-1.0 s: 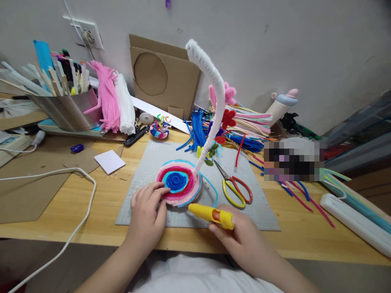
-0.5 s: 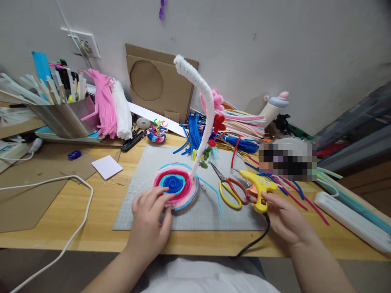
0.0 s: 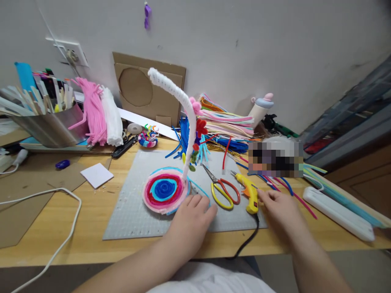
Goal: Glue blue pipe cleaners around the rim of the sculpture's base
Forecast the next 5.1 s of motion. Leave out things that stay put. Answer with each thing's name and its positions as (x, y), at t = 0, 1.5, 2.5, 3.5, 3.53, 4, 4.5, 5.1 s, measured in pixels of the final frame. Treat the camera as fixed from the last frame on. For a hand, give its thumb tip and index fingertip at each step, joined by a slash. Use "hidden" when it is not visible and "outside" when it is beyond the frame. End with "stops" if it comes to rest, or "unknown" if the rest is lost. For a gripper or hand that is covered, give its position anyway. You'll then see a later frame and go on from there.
light blue pipe cleaner: (199, 187) (191, 202) (186, 202) stops
left hand: (204, 214)/(214, 210) (185, 231)/(193, 221) (174, 227)/(184, 217) (169, 227)/(178, 215) (169, 227)/(178, 215) (169, 226)/(178, 216) (167, 224)/(175, 220) (163, 215)/(171, 210)
right hand: (254, 190)/(261, 203) (195, 189)/(188, 182) (193, 190)/(188, 183) (187, 199)/(189, 184) (187, 200)/(189, 184) (185, 203)/(188, 183) stops

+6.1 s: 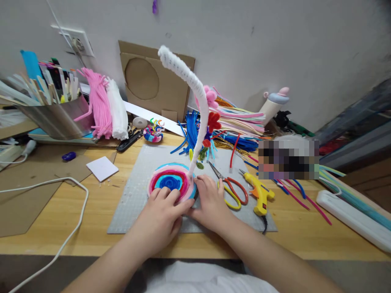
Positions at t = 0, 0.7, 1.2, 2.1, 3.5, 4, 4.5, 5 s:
pipe cleaner flower sculpture with round base: (171, 181) (171, 181) (171, 181) (171, 183) (171, 183) (171, 183) (171, 186) (174, 192)
light blue pipe cleaner: (193, 193) (194, 192) (193, 193) (193, 193) (191, 195) (192, 194) (187, 202) (195, 208)
left hand: (177, 214)/(192, 204) (179, 220)/(192, 205) (178, 218)/(190, 206) (178, 218)/(191, 204) (177, 212)/(180, 208) (176, 213)/(179, 208) (148, 200)/(158, 177) (153, 209)/(157, 190)
right hand: (184, 205)/(192, 182) (194, 203)/(192, 181) (208, 197)/(198, 175) (209, 221)/(191, 200) (195, 222)/(178, 209) (193, 224)/(177, 209) (197, 209)/(193, 185) (198, 211)/(193, 191)

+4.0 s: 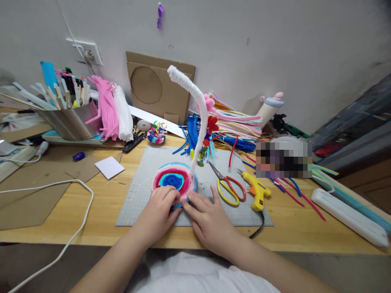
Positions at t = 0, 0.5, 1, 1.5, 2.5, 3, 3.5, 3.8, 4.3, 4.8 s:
pipe cleaner flower sculpture with round base: (174, 180) (174, 183) (177, 188) (176, 199) (189, 192) (190, 185) stops
red and yellow scissors: (226, 184) (226, 184) (226, 184) (226, 184) (222, 183) (241, 188) (237, 195) (226, 193) (225, 191) (229, 192)
light blue pipe cleaner: (193, 190) (189, 198) (196, 203) (199, 201) (199, 187) (201, 181) (203, 176) stops
left hand: (179, 208)/(181, 203) (152, 196)/(162, 175) (158, 203)/(161, 186) (155, 215)/(158, 200) (182, 208)/(200, 181) (198, 203)/(208, 174) (201, 201)/(209, 172) (198, 199)/(207, 171) (201, 201)/(205, 172) (200, 204)/(205, 173)
right hand: (194, 218)/(180, 204) (198, 204)/(194, 182) (199, 206)/(194, 187) (209, 203)/(195, 192) (226, 191)/(223, 184) (231, 194)/(239, 192) (226, 202)/(236, 200) (219, 203)/(229, 195) stops

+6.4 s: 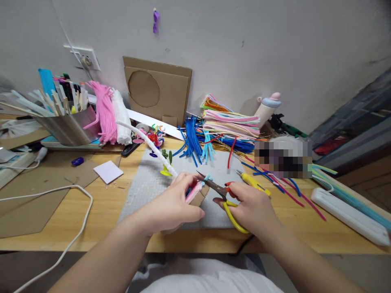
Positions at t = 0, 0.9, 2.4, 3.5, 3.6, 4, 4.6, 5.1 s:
pipe cleaner flower sculpture with round base: (189, 190) (187, 211) (185, 217) (175, 188) (177, 190) stops
red and yellow scissors: (224, 194) (216, 180) stops
light blue pipe cleaner: (202, 182) (200, 204) (202, 218) (198, 190) (201, 190) (200, 185) stops
light blue pipe cleaner: hidden hidden hidden hidden hidden hidden (208, 139) (222, 113)
left hand: (201, 212)/(206, 183) (181, 241)/(206, 197) (175, 238)/(191, 210) (180, 208)/(191, 198) (188, 211)/(198, 200) (194, 212)/(200, 197) (189, 214)/(198, 207) (187, 213)/(197, 208)
right hand: (217, 196)/(226, 194) (214, 206)/(209, 193) (216, 221)/(203, 215) (213, 192)/(210, 184) (219, 187)/(217, 180) (233, 163)/(227, 163) (207, 145)/(208, 141) (240, 112)/(238, 114)

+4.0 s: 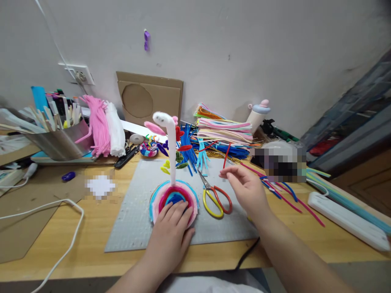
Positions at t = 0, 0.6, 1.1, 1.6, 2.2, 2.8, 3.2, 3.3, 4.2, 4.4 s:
pipe cleaner flower sculpture with round base: (174, 200) (174, 203) (174, 203) (174, 206) (174, 206) (174, 206) (173, 207) (169, 207) (167, 207) (168, 204)
light blue pipe cleaner: (196, 195) (195, 193) (194, 194) (194, 195) (193, 194) (193, 194) (193, 193) (191, 199) (184, 225) (181, 225)
light blue pipe cleaner: hidden (202, 147) (215, 122) (244, 239) (209, 240) (223, 217) (206, 219) (203, 221) (212, 228) (213, 226)
left hand: (189, 227)/(195, 210) (183, 230)/(193, 221) (182, 228)/(192, 223) (174, 227)/(175, 204) (191, 244)/(186, 259) (138, 225)/(136, 216) (147, 229)/(139, 208) (145, 222)/(138, 202) (133, 204)/(135, 197) (145, 181)/(148, 178)
right hand: (226, 173)/(221, 172) (202, 154)/(203, 150) (231, 121)/(230, 123) (295, 220)/(284, 209) (231, 248)/(215, 236) (211, 191)/(212, 194) (195, 185)/(195, 185) (196, 189)/(197, 190) (198, 191)/(199, 193) (206, 207)/(206, 210)

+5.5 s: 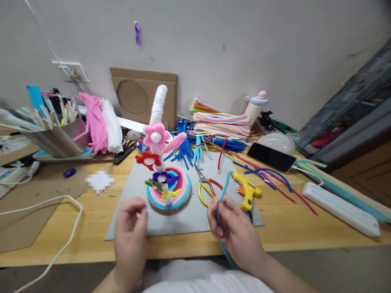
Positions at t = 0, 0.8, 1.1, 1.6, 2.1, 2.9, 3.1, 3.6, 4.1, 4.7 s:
yellow hot glue gun: (246, 189) (246, 189) (253, 186) (237, 186) (214, 187) (211, 181) (212, 181) (213, 185) (212, 184) (214, 187)
light blue pipe cleaner: (219, 220) (107, 239) (124, 233) (129, 237) (129, 236) (131, 235) (131, 235) (130, 239) (130, 240) (129, 243)
left hand: (144, 204)/(138, 200) (125, 196)/(125, 206) (142, 195)/(141, 203) (144, 199)/(144, 206) (145, 199)/(144, 206) (147, 200)/(146, 206) stops
right hand: (215, 203)/(211, 211) (243, 194)/(255, 207) (253, 197)/(254, 199) (227, 194)/(225, 197) (209, 190)/(212, 200) (204, 186)/(206, 194) (205, 186)/(208, 198) (206, 189)/(207, 197) (206, 189)/(209, 199) (208, 193)/(213, 205)

